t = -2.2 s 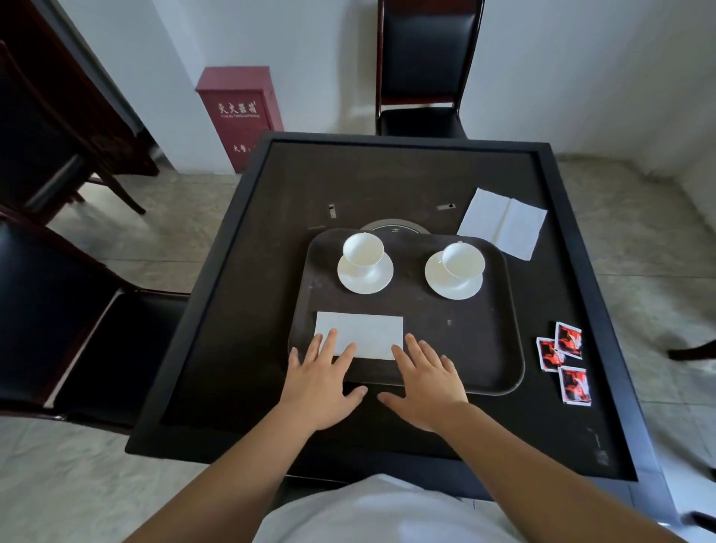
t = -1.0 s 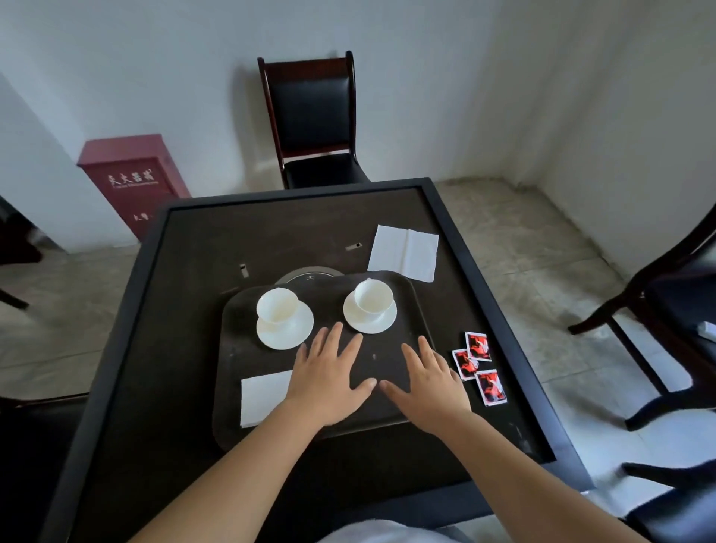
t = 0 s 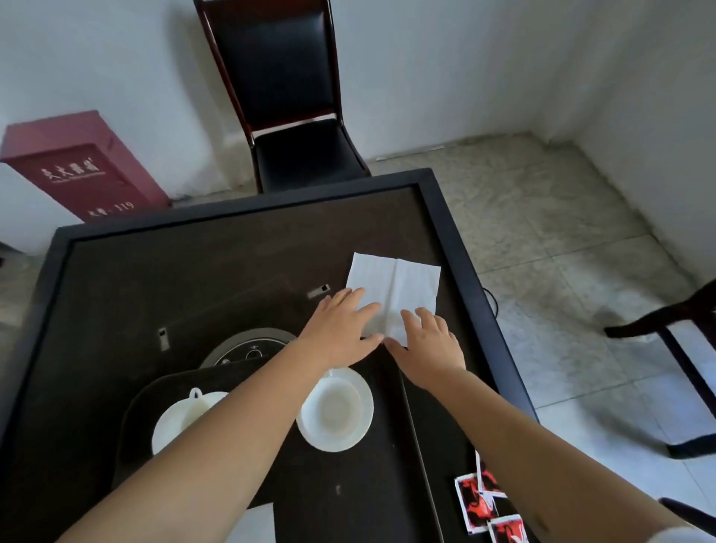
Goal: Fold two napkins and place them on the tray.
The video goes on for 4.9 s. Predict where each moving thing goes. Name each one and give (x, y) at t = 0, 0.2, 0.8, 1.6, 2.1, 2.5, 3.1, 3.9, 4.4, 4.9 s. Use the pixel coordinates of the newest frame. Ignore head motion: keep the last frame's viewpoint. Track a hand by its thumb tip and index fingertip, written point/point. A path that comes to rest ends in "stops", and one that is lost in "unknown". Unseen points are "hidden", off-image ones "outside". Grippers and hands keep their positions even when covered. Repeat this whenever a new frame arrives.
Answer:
white paper napkin: (393, 291) (392, 288) (377, 277) (380, 268) (377, 280) (373, 283) (371, 286) (368, 308) stops
left hand: (379, 331)/(378, 302) (372, 310)/(382, 284) (359, 302)/(365, 281) (357, 296)/(356, 280) (360, 299)/(357, 288) (347, 256)/(331, 235) (343, 260)/(346, 260) (345, 277)/(349, 286) (343, 280)/(345, 283) (335, 291)/(337, 292)
right hand: (386, 335)/(404, 310) (386, 319)/(397, 306) (388, 287)/(393, 266) (392, 285)/(397, 262) (390, 279)/(403, 263) (406, 268)/(418, 255) (405, 275)/(414, 250) (399, 283)/(394, 279) (394, 287)/(393, 289) (401, 300)/(403, 301)

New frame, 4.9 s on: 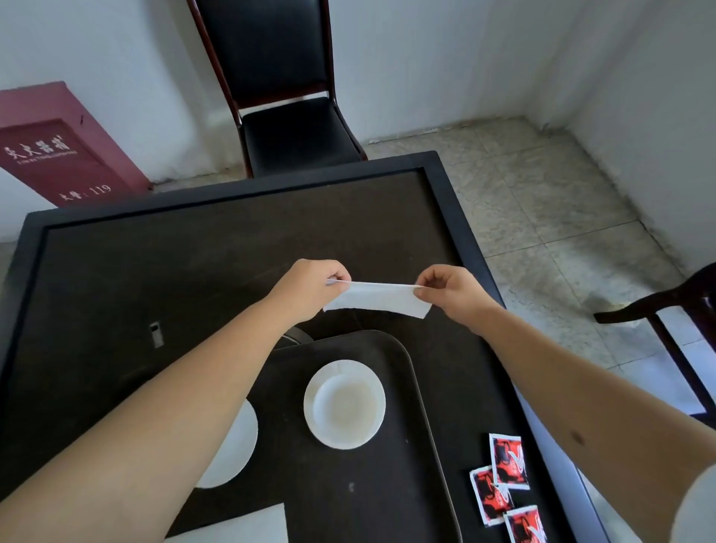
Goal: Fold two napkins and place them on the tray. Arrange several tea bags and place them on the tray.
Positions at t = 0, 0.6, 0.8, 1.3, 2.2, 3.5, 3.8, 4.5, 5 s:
white paper napkin: (378, 298) (347, 425) (294, 515) outside outside outside stops
left hand: (344, 282)/(348, 283) (271, 429)/(272, 452) (205, 519)/(218, 541) outside outside outside outside outside outside
right hand: (413, 291)/(416, 292) (411, 410)/(413, 426) (357, 509)/(353, 505) outside (274, 531)/(278, 520) outside outside outside outside

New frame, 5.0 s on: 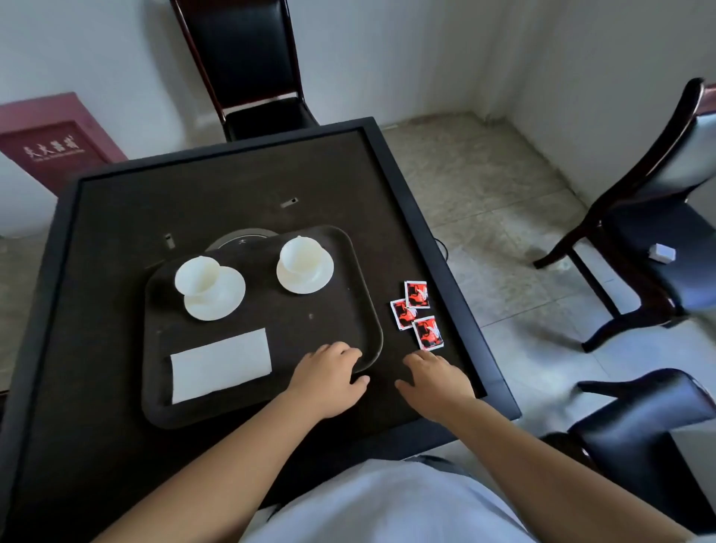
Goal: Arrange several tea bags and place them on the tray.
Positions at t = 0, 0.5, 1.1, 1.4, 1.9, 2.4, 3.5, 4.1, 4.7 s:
red and black tea bag: (427, 333) (429, 332) (409, 340) (398, 343) (382, 354) (363, 360) (384, 352) (381, 350) (374, 350)
red and black tea bag: (403, 313) (403, 313) (403, 313) (403, 313) (402, 312) (406, 316) (387, 351) (383, 351) (375, 350)
left hand: (367, 373)/(360, 347) (427, 337)/(427, 313) (410, 337)/(410, 324) (398, 341)/(397, 333) (376, 350)/(379, 346) (359, 358)/(357, 352) (383, 346)/(385, 342) (378, 345)/(380, 344) (369, 344)/(371, 342)
right hand: (395, 378)/(403, 359) (430, 356)/(431, 348) (421, 350)/(420, 331) (411, 331)/(412, 336) (408, 315)/(412, 321) (407, 317)/(413, 318) (394, 337)/(393, 343) (418, 300)/(422, 294) (418, 307)/(421, 298)

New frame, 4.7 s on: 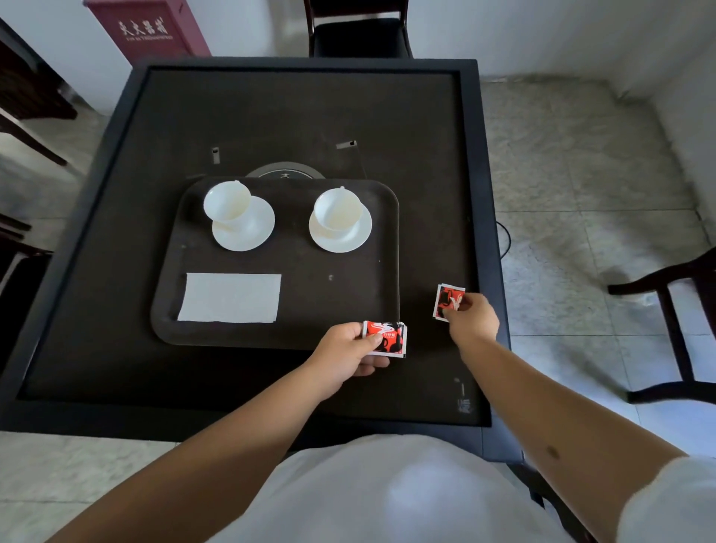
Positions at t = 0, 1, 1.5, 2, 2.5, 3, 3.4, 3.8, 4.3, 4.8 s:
red and black tea bag: (385, 338) (398, 350) (391, 357) (385, 362) (360, 352) (335, 326) (333, 310) stops
red and black tea bag: (449, 302) (399, 347) (391, 355) (385, 361) (360, 352) (336, 326) (334, 310) stops
left hand: (379, 333)/(383, 331) (393, 343)/(399, 339) (385, 350)/(393, 347) (380, 356)/(386, 350) (353, 346)/(360, 340) (321, 320)/(323, 310) (320, 306)/(320, 291) (320, 302)/(322, 287) (328, 322)/(328, 287) (326, 318)/(323, 292)
right hand: (449, 307)/(457, 298) (399, 338)/(397, 323) (393, 353)/(378, 340) (392, 383)/(389, 336) (371, 352)/(373, 323) (346, 323)/(346, 323) (345, 306)/(347, 301) (346, 305)/(350, 294) (339, 330)/(342, 289) (346, 317)/(344, 298)

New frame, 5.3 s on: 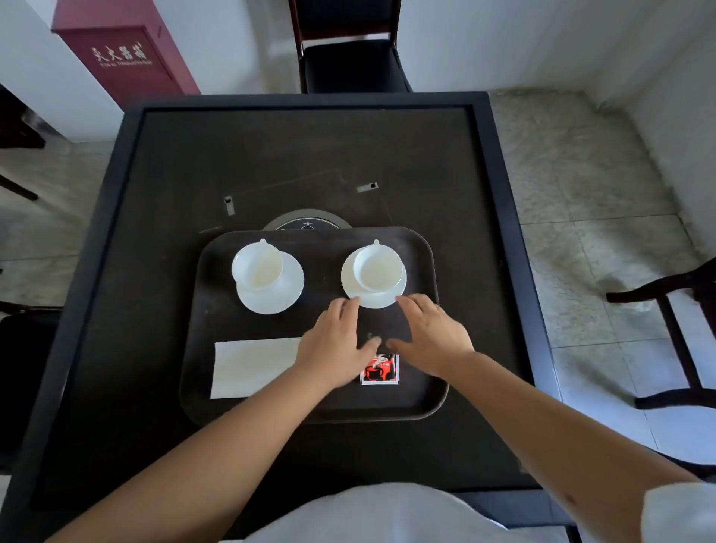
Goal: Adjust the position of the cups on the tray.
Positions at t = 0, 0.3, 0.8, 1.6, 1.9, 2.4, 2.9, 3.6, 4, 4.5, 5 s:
left hand: (377, 336)/(357, 297) (378, 290)/(353, 256) (372, 287)/(357, 254) (367, 287)/(353, 261) (354, 276)/(351, 265) (361, 281)/(349, 255) (357, 275)/(354, 257) (375, 336)/(355, 273) (388, 382)/(356, 304) (318, 414)/(275, 349) (217, 387)/(188, 327)
right hand: (385, 339)/(398, 295) (384, 293)/(395, 250) (376, 292)/(386, 239) (403, 261)/(398, 263) (401, 263)/(393, 247) (403, 267)/(393, 270) (402, 270)/(395, 255) (391, 336)/(415, 271) (396, 386)/(432, 307) (324, 412)/(343, 328) (246, 396)/(270, 331)

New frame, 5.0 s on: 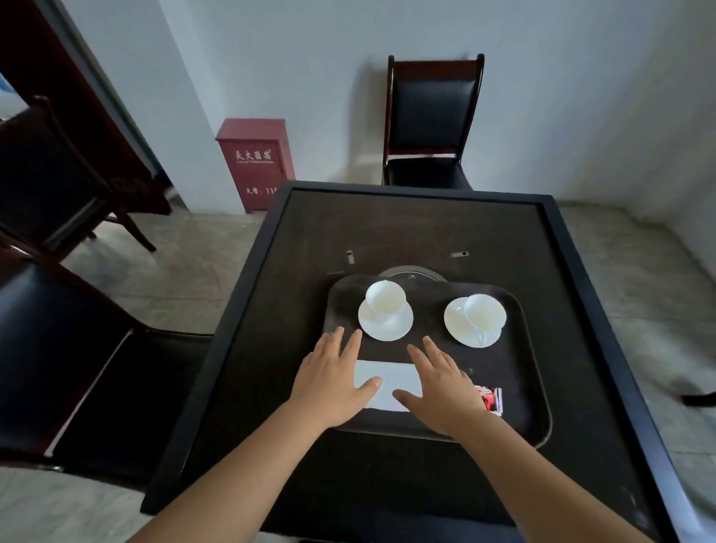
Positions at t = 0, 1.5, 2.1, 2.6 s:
left hand: (378, 372)/(357, 325) (372, 316)/(367, 298) (365, 307)/(364, 296) (368, 309)/(368, 291)
right hand: (390, 390)/(408, 342) (404, 299)/(399, 294) (408, 302)/(403, 301) (409, 307)/(405, 306)

